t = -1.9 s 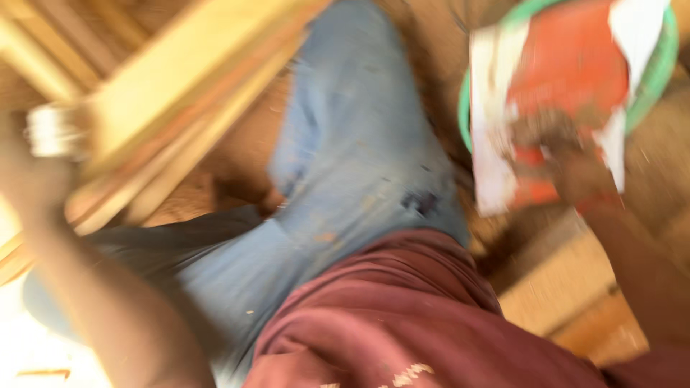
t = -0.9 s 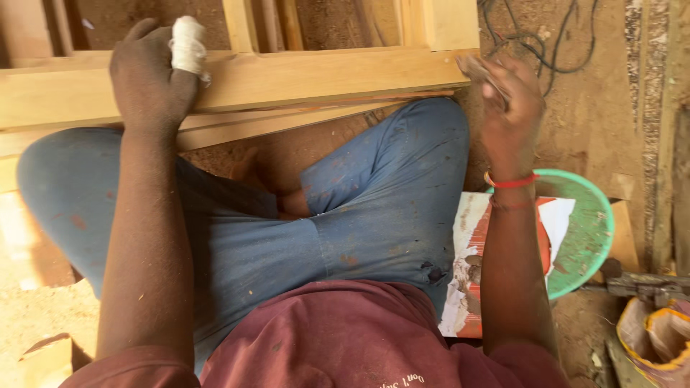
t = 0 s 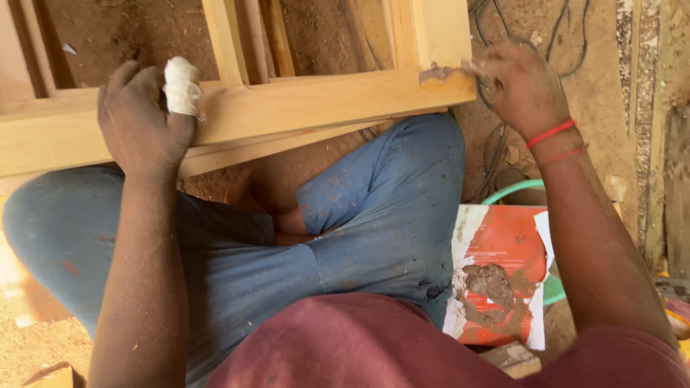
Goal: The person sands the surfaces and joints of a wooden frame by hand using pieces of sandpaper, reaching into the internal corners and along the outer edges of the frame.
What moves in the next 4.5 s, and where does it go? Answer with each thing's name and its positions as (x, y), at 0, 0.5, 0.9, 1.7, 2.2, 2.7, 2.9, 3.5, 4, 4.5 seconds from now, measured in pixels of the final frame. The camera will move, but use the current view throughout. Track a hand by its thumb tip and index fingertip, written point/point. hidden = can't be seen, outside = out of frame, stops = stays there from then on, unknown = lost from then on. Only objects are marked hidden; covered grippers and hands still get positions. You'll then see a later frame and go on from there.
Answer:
small white card scraper with brown putty: (478, 71) (457, 52) (472, 90) (453, 53) outside outside outside outside outside outside
left hand: (183, 88)/(167, 104) (186, 88)/(169, 95) (180, 92)/(170, 81) (197, 92)/(173, 109) (196, 96)/(172, 97) (198, 94)/(177, 80) (202, 101)/(181, 87) (213, 137)/(193, 114) (203, 88)/(177, 79) (209, 100)/(183, 89)
right hand: (495, 83)/(472, 70) (468, 54)/(459, 46) (480, 99)/(464, 94) (464, 57)/(450, 54) outside outside outside outside outside outside

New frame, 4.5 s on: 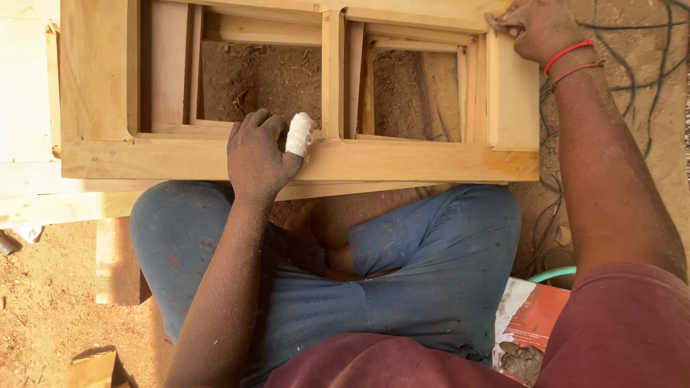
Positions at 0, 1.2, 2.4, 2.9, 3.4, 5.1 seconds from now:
small white card scraper with brown putty: (502, 24) hidden (335, 134) (295, 31) hidden hidden
left hand: (302, 146)/(284, 136) (291, 146)/(276, 140) (269, 114)/(258, 108) (309, 129)/(299, 132) (318, 129)/(306, 118) (334, 129)/(326, 126)

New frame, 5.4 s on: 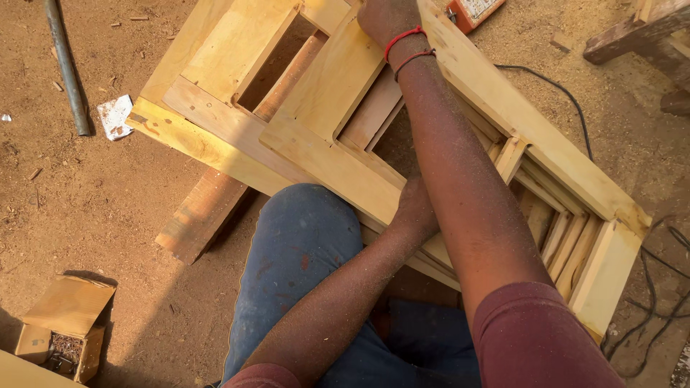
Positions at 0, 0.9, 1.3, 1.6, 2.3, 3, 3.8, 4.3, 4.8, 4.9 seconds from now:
small white card scraper with brown putty: hidden (343, 120) (288, 123) (324, 113) (306, 74) (301, 90) (392, 168) (499, 200) hidden hidden
left hand: (459, 200)/(448, 187) (227, 112)/(227, 100) (206, 119)/(195, 98) (194, 116)/(204, 95) (192, 116)/(207, 94) (178, 127)/(212, 109) (180, 134)/(215, 125) (476, 246)/(488, 217) (253, 134)/(268, 91) (242, 132)/(252, 96)

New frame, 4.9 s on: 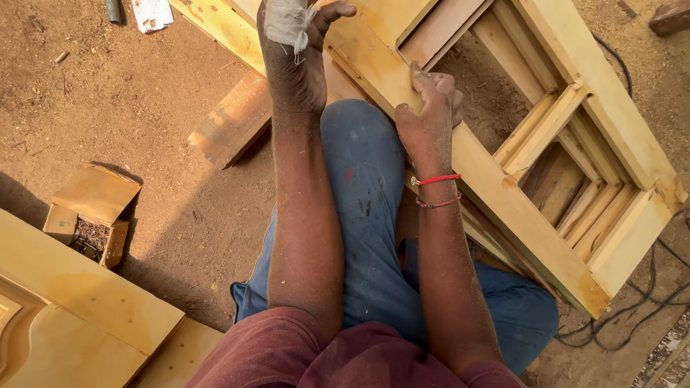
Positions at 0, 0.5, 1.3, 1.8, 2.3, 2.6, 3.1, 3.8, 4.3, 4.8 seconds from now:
small white card scraper with brown putty: hidden hidden hidden outside (389, 5) (437, 17) (443, 16) (426, 5) (430, 4) (423, 12)
left hand: (295, 25)/outside (317, 24)/outside (313, 26)/outside (336, 4)/outside outside (426, 54)/(428, 43) (427, 55)/(439, 56) (406, 20)/(418, 27) (417, 17)/(430, 20) (413, 18)/(427, 23)
right hand: (405, 112)/(414, 78) (408, 71)/(405, 71) (425, 59)/(403, 40) (480, 29)/outside unknown

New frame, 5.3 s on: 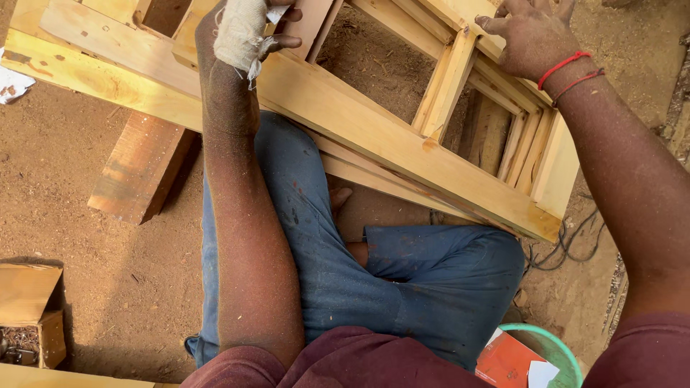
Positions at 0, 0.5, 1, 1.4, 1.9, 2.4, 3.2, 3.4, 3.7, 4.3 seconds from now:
small white card scraper with brown putty: (276, 13) (283, 16) (281, 10) (279, 6) outside outside outside (301, 0) outside outside
left hand: (253, 8)/outside (261, 4)/outside (248, 23)/outside (246, 21)/outside (261, 10)/outside (267, 12)/(288, 0) (280, 15)/(293, 2) (282, 18)/(297, 5) (277, 21)/(294, 1) (288, 28)/(307, 8)
right hand: (512, 59)/(485, 33) (491, 59)/(468, 38) (463, 146)/(434, 121) (457, 154)/(430, 136) (448, 162)/(427, 140) (448, 175)/(440, 144) (444, 161)/(438, 147) (451, 152)/(441, 140) (442, 149)/(434, 143) (550, 220)/(540, 197)

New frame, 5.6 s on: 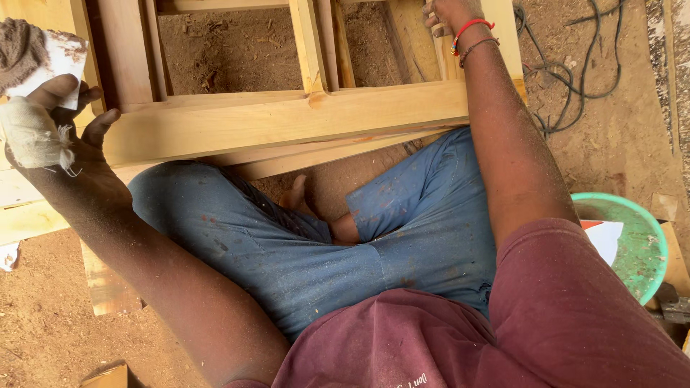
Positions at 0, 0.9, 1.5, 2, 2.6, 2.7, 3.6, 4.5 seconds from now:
small white card scraper with brown putty: (45, 63) (44, 66) (78, 55) (112, 70) (120, 88) (112, 86) (102, 103) (112, 97)
left hand: (31, 127)/(63, 92) (18, 114)/(55, 86) (67, 101)/(97, 76) (102, 100)/(133, 89) (121, 108)/(143, 97) (113, 115)/(139, 101) (102, 133)/(134, 115) (109, 128)/(140, 110)
right hand: outside/(421, 4) (436, 7)/(433, 15) (387, 134)/(407, 70) (364, 178)/(393, 127) (369, 189)/(384, 135) (369, 186)/(385, 132) (386, 167)/(414, 121) (381, 172)/(403, 128)

